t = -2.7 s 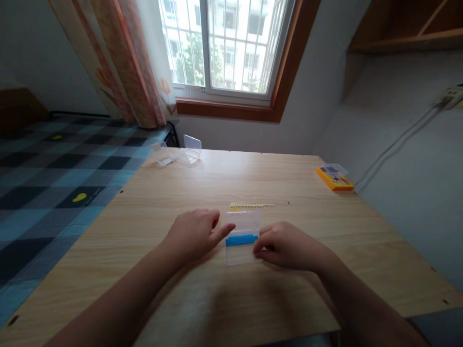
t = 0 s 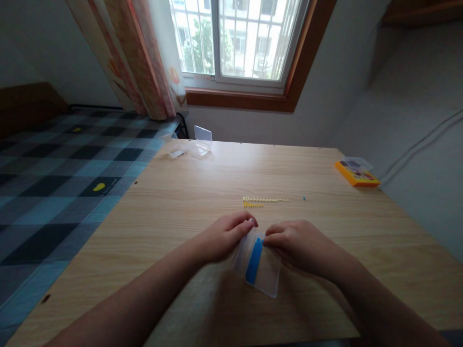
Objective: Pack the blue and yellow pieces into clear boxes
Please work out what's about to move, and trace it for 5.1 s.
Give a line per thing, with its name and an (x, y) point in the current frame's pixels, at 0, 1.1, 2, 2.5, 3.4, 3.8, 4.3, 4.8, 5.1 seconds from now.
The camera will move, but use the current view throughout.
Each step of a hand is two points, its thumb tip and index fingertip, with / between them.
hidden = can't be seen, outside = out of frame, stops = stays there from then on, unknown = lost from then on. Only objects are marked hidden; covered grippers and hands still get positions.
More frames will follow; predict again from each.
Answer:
clear plastic box with blue pieces: (257, 263) (265, 263) (264, 263) (264, 261) (264, 261) (265, 261) stops
small blue piece: (304, 199) (304, 199) (304, 199) (304, 199) (282, 236) (276, 242) (269, 249) (264, 241) (264, 240)
left hand: (253, 225)/(256, 231) (255, 227)/(253, 236) (255, 227)/(254, 237) (255, 226)/(253, 234) (249, 220)/(253, 228) (245, 237)/(255, 233) (246, 237)/(255, 234) (248, 239)/(256, 236) (249, 239)/(256, 236)
right hand: (274, 246)/(267, 253) (273, 244)/(267, 249) (273, 245)/(265, 250) (315, 188)/(311, 184) (286, 236)/(281, 240) (275, 249)/(272, 255) (280, 250)/(275, 260) (274, 246)/(267, 252) (273, 246)/(268, 253)

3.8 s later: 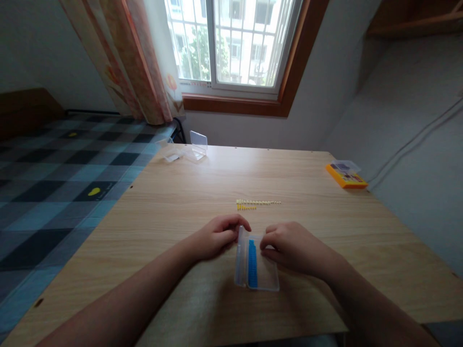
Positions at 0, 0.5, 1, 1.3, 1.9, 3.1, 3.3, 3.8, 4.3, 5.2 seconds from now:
clear plastic box with blue pieces: (257, 262) (257, 262) (260, 262) (260, 262) (260, 263) (260, 262) (260, 263) (260, 262) (251, 260) (243, 237)
small blue piece: (267, 243) (260, 250) (256, 242) (255, 242) (255, 242) (255, 241) (255, 241) hidden hidden hidden
left hand: (238, 239)/(247, 235) (238, 239)/(247, 236) (240, 241)/(248, 238) (241, 241)/(248, 238) (241, 240)/(248, 238) (242, 241)/(249, 239) (242, 241)/(249, 239) (242, 238)/(249, 232) (238, 230)/(233, 224) (238, 247)/(253, 229)
right hand: (266, 250)/(263, 257) (271, 251)/(267, 261) (265, 247)/(259, 253) (265, 247)/(260, 254) (265, 247)/(261, 255) (264, 248)/(262, 257) (265, 248)/(263, 256) (276, 240)/(265, 240) (273, 257)/(264, 254) (265, 262)/(246, 257)

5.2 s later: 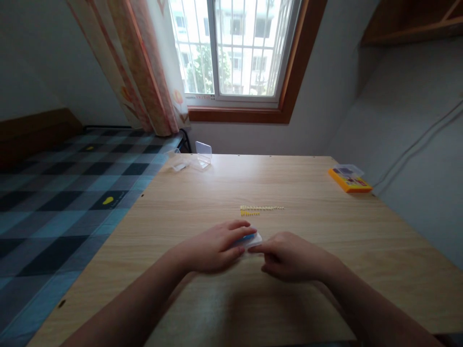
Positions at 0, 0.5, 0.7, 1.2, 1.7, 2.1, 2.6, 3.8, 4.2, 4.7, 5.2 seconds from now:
clear plastic box with blue pieces: (248, 242) (246, 241) (244, 243) (243, 242) (240, 234) (281, 227) (353, 192) hidden (357, 178) stops
left hand: (243, 252)/(258, 234) (236, 261)/(253, 226) (237, 262)/(254, 223) (236, 261)/(253, 222) (220, 197)/(224, 194) (213, 192)/(219, 194) (211, 192)/(217, 195) (210, 195)/(214, 198) (219, 203)/(221, 206) (227, 207)/(223, 194) (216, 184)/(206, 172)
right hand: (270, 268)/(251, 262) (262, 256)/(261, 256) (258, 260)/(252, 255) (251, 263)/(250, 250) (248, 252)/(249, 235) (288, 242)/(289, 226) (353, 199)/(353, 187) unknown

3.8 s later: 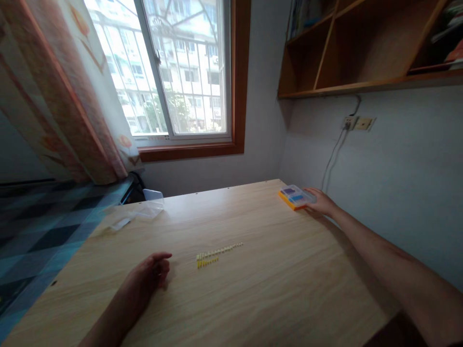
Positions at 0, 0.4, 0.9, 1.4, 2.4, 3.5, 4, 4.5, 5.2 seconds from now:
clear hinged plastic box: (152, 205) (152, 205) (152, 205) (152, 205) (156, 212) (150, 252) (168, 273) (199, 290) (240, 240)
left hand: (160, 259)/(169, 258) (175, 263)/(179, 264) (188, 262)/(184, 246) (175, 235)/(162, 223) (159, 226)/(159, 222) (176, 259)/(176, 263) (204, 290)/(200, 296) (229, 308)/(223, 318) (190, 265)/(195, 251)

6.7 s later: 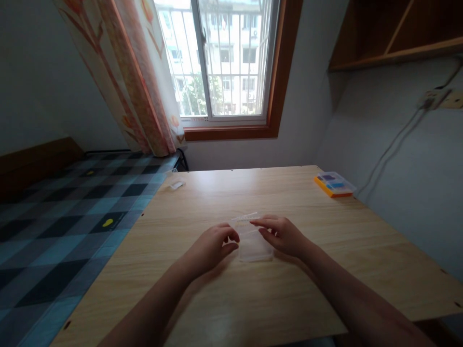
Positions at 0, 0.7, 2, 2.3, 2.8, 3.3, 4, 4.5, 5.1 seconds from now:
clear hinged plastic box: (252, 239) (250, 253) (248, 265) (247, 265) (250, 262) (253, 268) (254, 270) stops
left hand: (233, 245)/(238, 245) (240, 253)/(239, 256) (235, 242)/(239, 243) (236, 240)/(241, 241) (234, 251)/(247, 251) (242, 303)/(251, 251) (246, 305)/(254, 252) stops
right hand: (262, 230)/(249, 224) (260, 246)/(244, 238) (266, 271)/(252, 265) (266, 270)/(252, 274) (268, 270)/(257, 276) (271, 274)/(261, 281) (248, 273)/(254, 280) (249, 273)/(257, 283) (252, 273)/(260, 282)

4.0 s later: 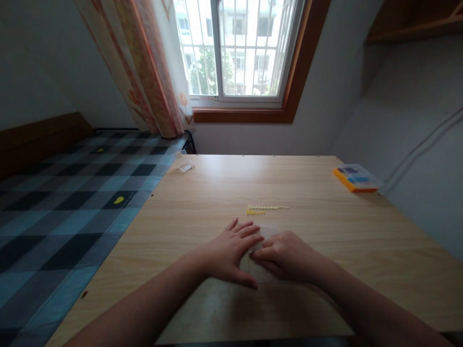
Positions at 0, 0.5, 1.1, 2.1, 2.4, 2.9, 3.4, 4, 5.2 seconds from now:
small pale yellow piece: hidden hidden (250, 207) (250, 207) (250, 203) (250, 198) (251, 201) (263, 261) (257, 256)
right hand: (259, 261)/(264, 268) (260, 262)/(267, 272) (263, 262)/(271, 270) (264, 206)/(256, 207) (253, 201)/(249, 204) (253, 195)/(251, 195) (253, 197)/(252, 196) (270, 264)/(270, 271) (266, 260)/(273, 270)

